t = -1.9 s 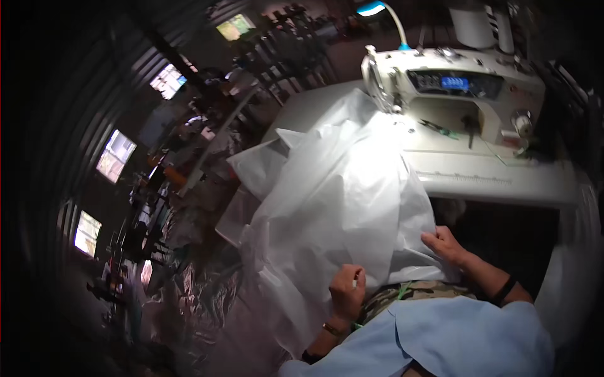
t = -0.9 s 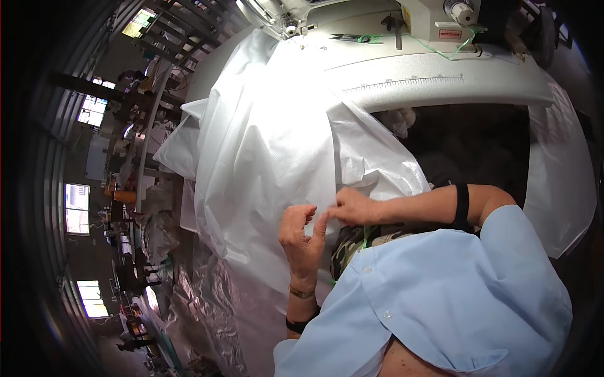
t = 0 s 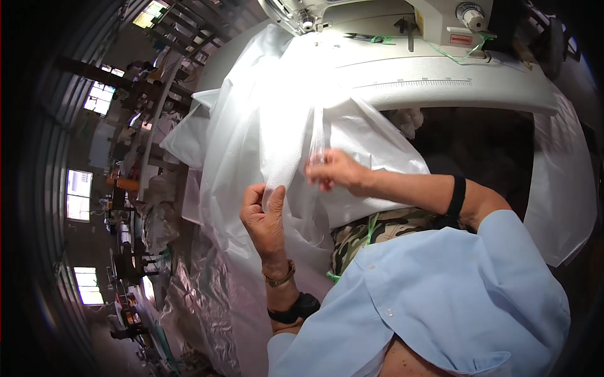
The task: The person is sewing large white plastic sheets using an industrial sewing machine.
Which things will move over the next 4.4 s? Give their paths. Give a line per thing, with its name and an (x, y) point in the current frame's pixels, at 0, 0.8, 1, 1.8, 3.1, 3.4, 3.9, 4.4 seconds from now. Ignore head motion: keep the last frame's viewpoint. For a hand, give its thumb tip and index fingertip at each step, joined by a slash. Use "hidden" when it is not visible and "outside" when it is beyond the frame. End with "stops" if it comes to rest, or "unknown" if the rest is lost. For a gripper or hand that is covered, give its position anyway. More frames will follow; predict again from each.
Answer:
large white plastic sheet: (278, 151) (282, 160) (281, 161) (278, 164) (281, 148) (275, 153) (263, 179) (267, 173)
left hand: (278, 186)/(274, 188) (322, 205)/(318, 197) (327, 210)/(327, 204) (316, 199)/(308, 195) (325, 199)/(326, 203) (314, 199)/(316, 205) (327, 200)/(327, 198) (319, 201)/(322, 205)
right hand: (307, 174)/(304, 172) (324, 218)/(321, 199) (324, 217)/(319, 198) (333, 224)/(327, 220) (341, 229)/(336, 219) (405, 147)/(411, 133) (338, 228)/(342, 226) (336, 238)/(351, 231)

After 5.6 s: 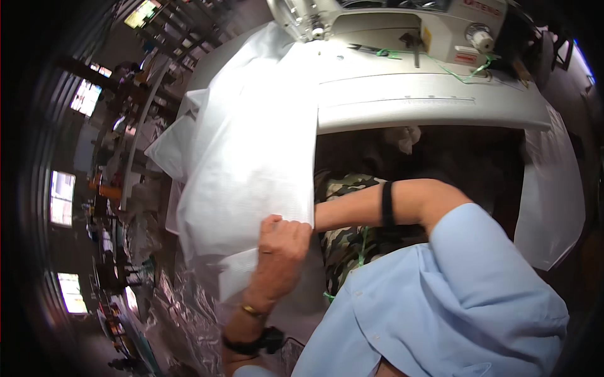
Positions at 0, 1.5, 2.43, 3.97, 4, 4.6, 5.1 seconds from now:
large white plastic sheet: (250, 156) (250, 195) (249, 172) (253, 131) (254, 130) (251, 187) (242, 198)
left hand: (299, 239)/(306, 234) (312, 222)/(305, 218) (303, 221)/(302, 211) (318, 172)/(315, 180) (318, 169)/(316, 177) (347, 162)/(343, 166) (351, 150)/(343, 146)
right hand: (274, 226)/(266, 221) (320, 204)/(313, 194) (313, 173)/(320, 151) (315, 104)/(323, 74) (315, 104)/(323, 74) (338, 86)/(330, 63) (316, 170)/(320, 170)

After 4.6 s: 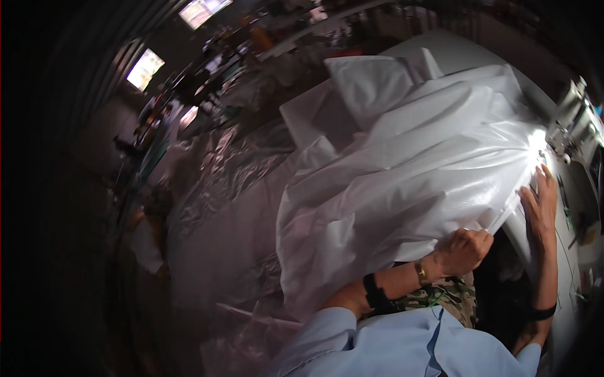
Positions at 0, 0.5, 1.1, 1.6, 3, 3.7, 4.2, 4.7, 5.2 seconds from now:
large white plastic sheet: (406, 174) (389, 172) (414, 149) (460, 155) (449, 146) (417, 181) (407, 183) (428, 186) (439, 177)
left hand: (483, 246)/(479, 246) (490, 239)/(489, 230) (470, 235)/(469, 229) (473, 234)/(474, 233) (496, 226)/(502, 198) (408, 254)/(405, 272) (412, 266)/(399, 274) (405, 256)/(409, 260) (368, 241)/(382, 239)
right hand: (528, 190)/(540, 168) (462, 225)/(462, 227) (439, 236)/(448, 236) (519, 183)/(525, 171) (529, 174)/(532, 164) (539, 187)/(544, 173) (534, 179)/(540, 164) (542, 200)/(539, 193) (510, 217)/(502, 216)

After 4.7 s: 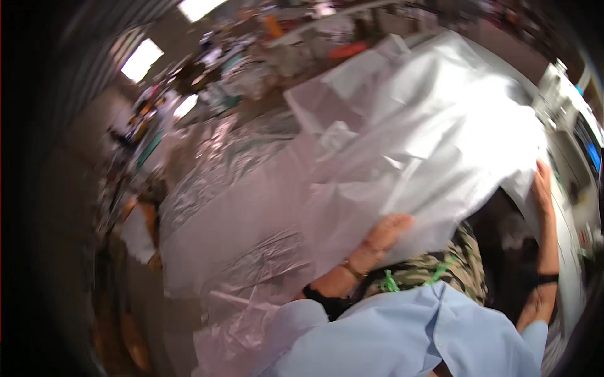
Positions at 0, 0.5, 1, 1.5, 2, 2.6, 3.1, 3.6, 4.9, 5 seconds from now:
large white plastic sheet: (425, 156) (439, 136) (441, 142) (456, 140) (455, 137) (456, 129) (451, 136) (443, 145) (447, 122) (443, 122)
left hand: (410, 220)/(412, 226) (379, 196)/(391, 197) (384, 217)/(389, 223) (468, 196)/(460, 183) (476, 158)/(470, 166) (491, 157)/(476, 154) (501, 172)/(484, 176) (502, 178)/(497, 181) (485, 174)/(480, 175) (474, 184)/(470, 186)
right hand: (530, 167)/(526, 162) (503, 174)/(496, 176) (511, 215)/(505, 238) (432, 225)/(440, 220) (414, 250)/(434, 255) (451, 216)/(455, 207) (520, 199)/(523, 198) (505, 175)/(507, 175) (415, 198)/(410, 191) (426, 225)/(430, 223)

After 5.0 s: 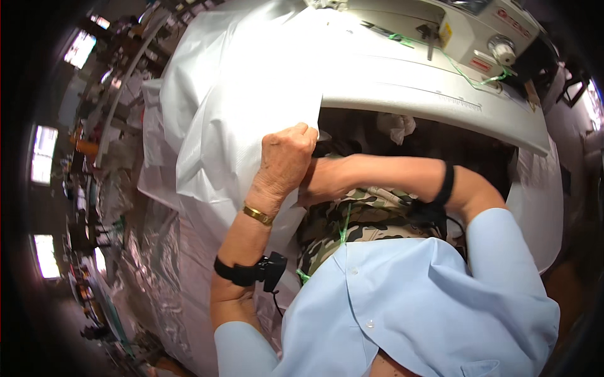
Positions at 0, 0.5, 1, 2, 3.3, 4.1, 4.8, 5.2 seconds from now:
large white plastic sheet: (236, 108) (236, 143) (252, 147) (253, 157) (248, 130) (249, 135) (245, 142) (246, 147)
left hand: (309, 135)/(305, 143) (310, 148)/(308, 153) (372, 182)/(350, 144) (309, 154)/(320, 155) (304, 148)/(312, 149) (306, 142)/(308, 151) (306, 144)/(306, 141) (313, 150)/(311, 144)
right hand: (304, 204)/(310, 195) (325, 131)/(318, 124) (327, 134)/(330, 125) (329, 138)/(328, 131) (319, 135)/(313, 126) (330, 139)/(326, 132) (320, 139)/(320, 133) (322, 140)/(322, 133)

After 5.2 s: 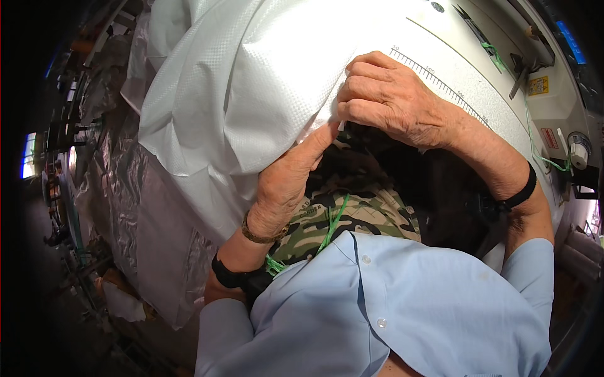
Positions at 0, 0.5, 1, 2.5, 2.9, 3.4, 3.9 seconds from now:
large white plastic sheet: (241, 94) (240, 91) (246, 63) (262, 24) (291, 2) outside outside
left hand: (331, 129)/(332, 119) (328, 128)/(337, 121) (339, 141)/(345, 106) (333, 118)/(328, 127) (337, 109)/(338, 112) (363, 52)/(371, 48) (400, 25)/(400, 24)
right hand: (349, 124)/(354, 115) (348, 125)/(355, 117) (358, 127)/(371, 124) (373, 43)/(385, 31) (374, 35)/(403, 23) (383, 37)/(405, 8) (407, 18)/(407, 12)

